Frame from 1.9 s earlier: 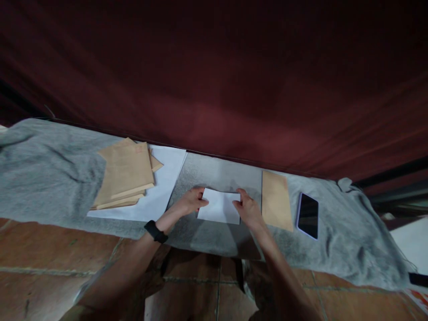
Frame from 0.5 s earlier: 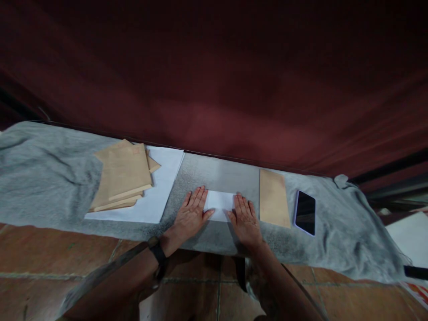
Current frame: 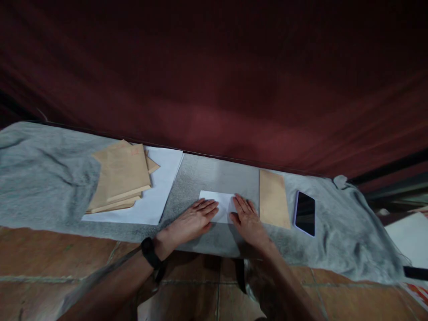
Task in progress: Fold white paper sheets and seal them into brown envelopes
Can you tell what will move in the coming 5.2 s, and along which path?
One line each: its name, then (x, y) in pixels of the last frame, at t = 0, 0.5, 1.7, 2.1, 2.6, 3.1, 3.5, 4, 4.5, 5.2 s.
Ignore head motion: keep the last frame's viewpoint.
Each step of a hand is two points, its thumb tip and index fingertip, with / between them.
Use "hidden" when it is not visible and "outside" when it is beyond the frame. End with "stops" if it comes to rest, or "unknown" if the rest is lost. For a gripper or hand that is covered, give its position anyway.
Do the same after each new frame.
left hand: (211, 222)/(219, 212) (209, 200)/(211, 200) (215, 207)/(219, 191) (215, 203)/(209, 185) (211, 201)/(206, 185) (227, 209)/(226, 193) (217, 205)/(221, 190) (216, 201)/(211, 186) (212, 201)/(204, 185) (222, 213)/(224, 197)
right hand: (232, 215)/(232, 199) (235, 208)/(230, 207) (216, 205)/(218, 191) (223, 205)/(230, 190) (231, 207)/(237, 192) (233, 207)/(236, 193) (220, 210)/(224, 194) (225, 209)/(232, 194) (229, 210)/(237, 195) (229, 210)/(232, 195)

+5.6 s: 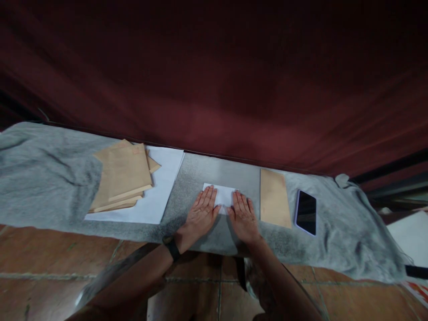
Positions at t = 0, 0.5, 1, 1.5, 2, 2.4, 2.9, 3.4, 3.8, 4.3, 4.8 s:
left hand: (218, 207)/(217, 191) (212, 199)/(210, 185) (210, 190)/(205, 174) (213, 195)/(217, 188) (224, 210)/(227, 195) (217, 206)/(218, 190) (215, 204)/(209, 187) (223, 213)/(226, 196) (224, 216)/(224, 199) (217, 216)/(220, 201) (210, 216)/(221, 211)
right hand: (230, 209)/(233, 194) (235, 198)/(233, 187) (237, 187)/(233, 187) (234, 209)/(228, 212) (227, 205)/(223, 193) (222, 207)/(226, 192) (230, 207)/(238, 192) (230, 208)/(234, 193) (227, 208)/(230, 194) (233, 206)/(236, 192) (233, 199)/(232, 189)

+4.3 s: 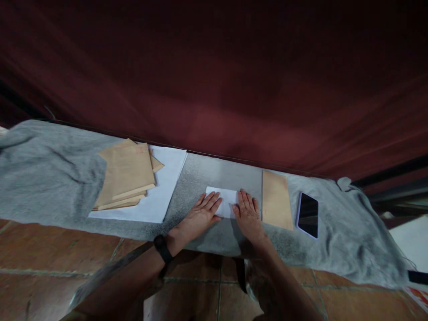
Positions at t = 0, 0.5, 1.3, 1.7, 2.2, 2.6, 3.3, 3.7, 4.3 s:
brown envelope with red print: (134, 168) (134, 168) (134, 168) (134, 168) (131, 170) (132, 170) (172, 181) stops
left hand: (219, 217)/(222, 202) (212, 216)/(223, 211) (218, 208)/(218, 192) (211, 205)/(209, 189) (154, 187)/(151, 178) (151, 185)/(153, 185) (207, 188)/(210, 183) (229, 209)/(230, 194) (234, 219)/(230, 197)
right hand: (235, 207)/(239, 194) (235, 200)/(234, 190) (222, 207)/(226, 192) (228, 207)/(233, 192) (229, 204)/(232, 191) (229, 202)/(231, 191) (228, 203)/(231, 190) (228, 213)/(223, 197) (233, 213)/(232, 197)

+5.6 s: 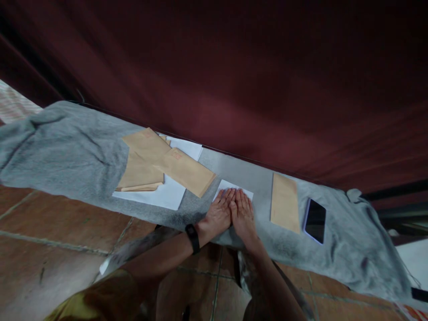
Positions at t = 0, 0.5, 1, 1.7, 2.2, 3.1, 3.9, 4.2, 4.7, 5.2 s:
left hand: (231, 210)/(238, 196) (228, 204)/(227, 188) (229, 206)/(231, 192) (232, 210)/(235, 196) (233, 211)/(235, 198) (228, 204)/(233, 189) (231, 212)/(231, 192) (230, 210)/(231, 192) (233, 215)/(237, 199) (232, 211)/(236, 196)
right hand: (233, 204)/(236, 192) (240, 205)/(246, 192) (249, 196)/(249, 190) (248, 194)/(246, 194) (244, 191)/(240, 191) (232, 196)/(231, 187) (246, 200)/(244, 190) (247, 198)/(245, 190) (243, 197)/(241, 188) (243, 196)/(241, 188)

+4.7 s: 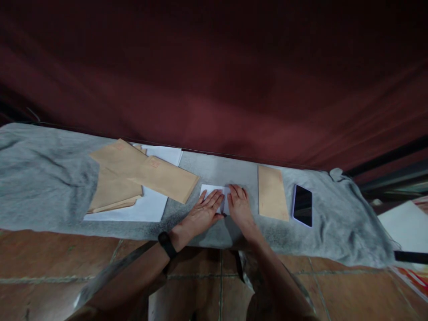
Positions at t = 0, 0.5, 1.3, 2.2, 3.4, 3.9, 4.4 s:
left hand: (222, 215)/(224, 199) (220, 212)/(223, 196) (216, 204)/(213, 186) (218, 209)/(224, 191) (220, 208)/(210, 188) (217, 206)/(208, 189) (219, 208)/(217, 192)
right hand: (230, 196)/(227, 187) (230, 195)/(227, 186) (225, 206)/(231, 191) (217, 207)/(220, 191) (232, 207)/(236, 193) (236, 206)/(236, 193) (237, 205)/(237, 193)

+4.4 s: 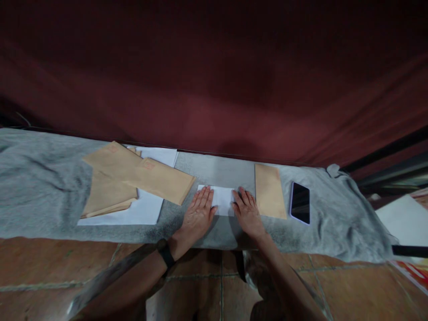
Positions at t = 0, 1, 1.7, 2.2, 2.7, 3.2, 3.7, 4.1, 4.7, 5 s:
left hand: (215, 209)/(214, 192) (221, 205)/(218, 189) (215, 204)/(215, 188) (214, 203)/(209, 186) (216, 205)/(207, 186) (216, 205)/(207, 187) (215, 201)/(207, 181) (211, 204)/(218, 190) (217, 214)/(217, 200) (213, 207)/(215, 192)
right hand: (234, 205)/(234, 192) (235, 202)/(234, 191) (218, 209)/(222, 193) (226, 206)/(230, 191) (227, 198)/(225, 187) (226, 196)/(228, 188) (230, 187)/(228, 186) (232, 198)/(228, 198) (235, 205)/(226, 202) (220, 205)/(216, 192)

